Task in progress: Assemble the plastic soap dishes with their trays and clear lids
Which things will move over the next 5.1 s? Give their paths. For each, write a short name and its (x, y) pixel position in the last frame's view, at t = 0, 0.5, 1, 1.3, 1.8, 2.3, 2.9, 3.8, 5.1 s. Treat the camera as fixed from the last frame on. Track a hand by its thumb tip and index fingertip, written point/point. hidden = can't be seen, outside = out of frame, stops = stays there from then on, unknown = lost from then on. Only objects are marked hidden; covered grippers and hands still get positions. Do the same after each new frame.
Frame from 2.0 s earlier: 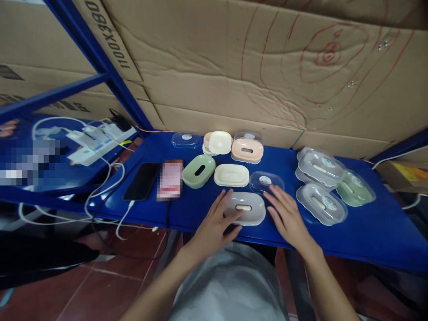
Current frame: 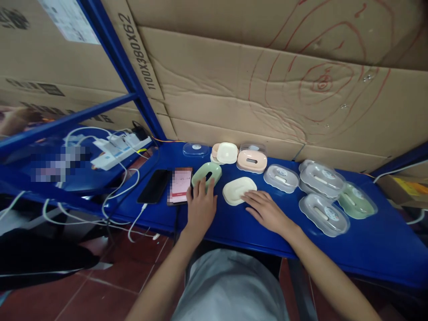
green soap dish: (207, 176) (241, 195) (238, 198) (238, 199) (238, 199) (240, 207) (240, 208) (259, 205) (283, 181)
cream tray: (239, 191) (241, 209) hidden hidden hidden hidden hidden hidden hidden
clear lid with sticker: (253, 150) (253, 150) (253, 150) (252, 149) (252, 154) (239, 202) (240, 202) (260, 201) (284, 177)
pink soap dish: (252, 160) (252, 160) (252, 160) (252, 160) (252, 160) (252, 160) (252, 160) (252, 160) (225, 180)
left hand: (216, 194)/(217, 182) (233, 210)/(242, 204) (235, 217)/(241, 211) (234, 216)/(240, 210) (233, 216)/(237, 210) (234, 218)/(229, 194) (235, 221)/(230, 193) (233, 206)/(233, 186) (220, 192)/(225, 187)
right hand: (247, 209)/(239, 199) (251, 209)/(249, 187) (252, 205)/(244, 194) (262, 161)/(262, 152) (265, 161)/(258, 155) (249, 217)/(245, 197) (247, 218)/(240, 201) (263, 217)/(258, 202) (247, 170)/(247, 167)

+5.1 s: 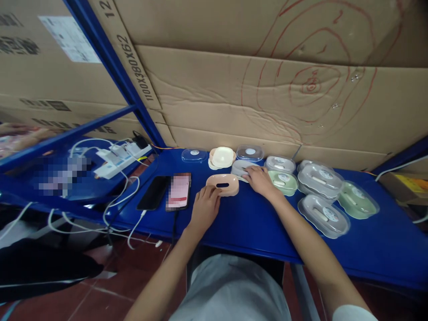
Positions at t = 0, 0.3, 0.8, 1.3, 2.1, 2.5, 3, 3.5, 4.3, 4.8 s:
pink soap dish: (223, 185) (218, 184) (214, 182) (215, 183) (207, 187) stops
gray soap dish: (245, 169) (239, 174) (239, 177) (239, 178) (244, 208) (236, 209) (245, 183) (242, 190) (240, 213) (237, 213)
cream tray: hidden hidden hidden hidden (244, 174) (242, 187) (245, 200) hidden hidden hidden
clear lid with sticker: (250, 152) (250, 152) (249, 154) (248, 164) (249, 167) (249, 167) (249, 167) (249, 167) (243, 180) (237, 208)
left hand: (218, 196)/(222, 191) (213, 195)/(219, 185) (223, 201)/(229, 187) (223, 200)/(227, 190) (235, 224)/(236, 211) (225, 222)/(226, 214) (235, 195)/(239, 193) (236, 202)/(241, 198) (232, 225)/(232, 215) (234, 225)/(226, 196)
right hand: (244, 174)/(244, 170) (238, 184)/(232, 177) (251, 157)/(251, 147) (248, 173)/(246, 162) (248, 187)/(244, 181) (251, 190)/(245, 190) (262, 180)/(256, 173) (250, 204)/(242, 194) (243, 190)/(242, 177) (246, 225)/(234, 210)

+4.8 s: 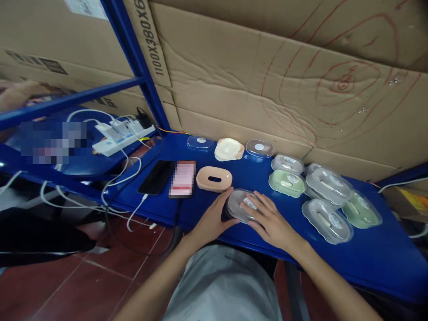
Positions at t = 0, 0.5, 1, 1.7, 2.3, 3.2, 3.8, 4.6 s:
pink soap dish: (214, 178) (214, 178) (214, 178) (239, 189) (245, 185) (239, 190) (237, 193) (238, 199)
gray soap dish: (242, 208) (245, 209) (249, 207) (290, 158) stops
clear lid with sticker: (243, 203) (246, 205) (250, 203) (291, 154) stops
clear lid with sticker: (259, 148) (259, 148) (259, 148) (259, 148) (259, 148) (259, 148) (254, 161) (239, 195)
left hand: (238, 219)/(234, 189) (238, 221)/(237, 194) (236, 218)/(236, 194) (236, 200)/(245, 195) (226, 164)/(229, 160) (229, 205)/(236, 194) (228, 205)/(232, 198) (232, 213)/(230, 196)
right hand: (250, 221)/(241, 205) (249, 225)/(241, 208) (254, 223)/(248, 204) (286, 162)/(283, 151) (254, 198)/(242, 194) (244, 199)/(234, 193) (258, 160)/(256, 159) (245, 213)/(236, 203)

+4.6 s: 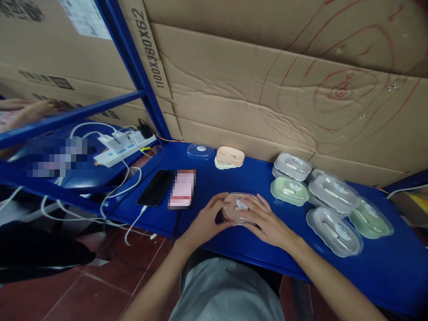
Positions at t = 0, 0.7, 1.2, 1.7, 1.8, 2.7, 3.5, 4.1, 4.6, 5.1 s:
pink soap dish: (239, 210) (238, 211) (283, 212) stops
clear lid with sticker: (240, 205) (240, 206) (284, 207) stops
pink soap dish: (231, 155) (231, 155) (231, 155) (237, 163) (242, 163) (248, 168) (226, 205) (230, 203) (233, 203) (236, 196)
cream tray: (225, 164) (225, 164) (225, 164) (225, 164) (225, 164) (229, 212) hidden hidden hidden hidden
clear lid with sticker: (201, 152) (201, 152) (202, 156) (209, 162) (211, 163) (215, 169) (215, 169) (215, 167) (231, 195) (237, 191)
left hand: (233, 225)/(231, 207) (235, 226)/(230, 209) (204, 161)/(207, 150) (210, 170)/(212, 160) (214, 168)/(215, 159) (227, 197)/(227, 182) (218, 220)/(220, 205) (217, 176)/(220, 160) (225, 207)/(228, 187) (229, 204)/(229, 183)
right hand: (247, 224)/(238, 214) (246, 226)/(236, 214) (278, 223)/(267, 200) (238, 165)/(237, 164) (246, 166)/(243, 163) (249, 174)/(245, 170) (239, 218)/(221, 212) (236, 212)/(229, 198) (236, 210)/(235, 187) (239, 203)/(243, 183)

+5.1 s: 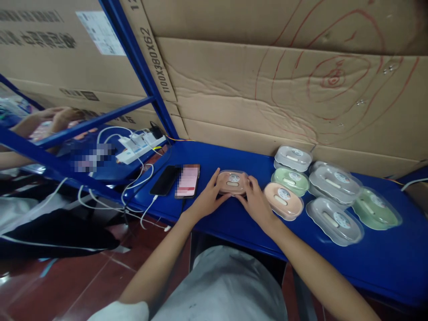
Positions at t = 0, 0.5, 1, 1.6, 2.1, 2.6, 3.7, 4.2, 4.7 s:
gray soap dish: (293, 159) (293, 159) (293, 159) (289, 156) (257, 156) (256, 162) (259, 165) stops
clear lid with sticker: (294, 154) (294, 154) (294, 154) (290, 152) (258, 152) (258, 157) (259, 155) (259, 155) hidden
clear lid with sticker: (284, 196) (284, 196) (284, 196) (284, 196) (284, 196) (284, 196) (284, 196) (265, 167) (258, 155)
pink soap dish: (232, 185) (232, 186) (239, 159) (233, 155) (233, 154) (231, 156) (231, 151) stops
clear lid with sticker: (233, 180) (233, 182) (239, 154) (231, 148) (225, 147) (210, 148) stops
left hand: (228, 195)/(228, 175) (228, 195)/(228, 178) (237, 164)/(235, 154) (231, 158)/(229, 148) (230, 155)/(231, 149) (235, 162)/(238, 160) (262, 184)/(269, 178) (264, 180)/(268, 162) (249, 164)/(249, 156)
right hand: (237, 193)/(241, 174) (239, 194)/(240, 176) (277, 179)/(277, 176) (291, 163)/(289, 147) (263, 152)/(258, 148) (260, 169)/(256, 164) (287, 165)/(285, 156) unknown

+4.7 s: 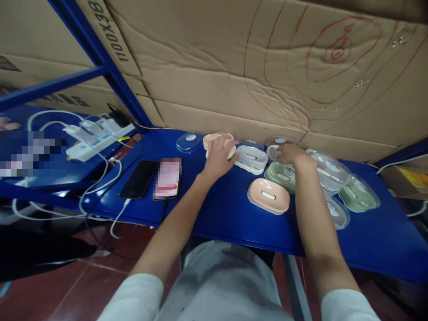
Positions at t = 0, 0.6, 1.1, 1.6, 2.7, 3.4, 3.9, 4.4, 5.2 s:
gray soap dish: (280, 154) (276, 151) hidden hidden (288, 156) stops
green soap dish: (282, 177) (282, 177) (282, 177) (280, 177) hidden (270, 163) (270, 163) (265, 159) (264, 162)
clear lid with sticker: (282, 173) (282, 173) (282, 173) (280, 173) hidden hidden (294, 182) stops
pink soap dish: (269, 196) (269, 196) (270, 195) (243, 144) (230, 138) (238, 138) (238, 138) (238, 138) hidden
cream tray: hidden hidden hidden hidden (243, 149) (233, 151) (229, 152) stops
pink soap dish: (217, 141) (207, 146) stops
gray soap dish: (330, 171) (330, 171) (330, 171) (330, 171) (330, 171) (330, 171) (322, 165) (297, 156) (232, 134)
clear lid with sticker: (332, 166) (332, 166) (332, 166) (332, 166) (332, 166) (332, 166) (322, 160) hidden hidden
left hand: (239, 156)/(238, 147) (251, 171)/(252, 166) (264, 212)/(275, 195) (246, 154)/(243, 149) (233, 147)/(238, 144) (249, 156)/(250, 151) (264, 176)/(268, 170) (267, 171)/(268, 151) (238, 140)/(219, 118)
right hand: (276, 156)/(276, 151) (271, 148)/(271, 150) (283, 164)/(277, 160) (272, 175)/(264, 158) unknown

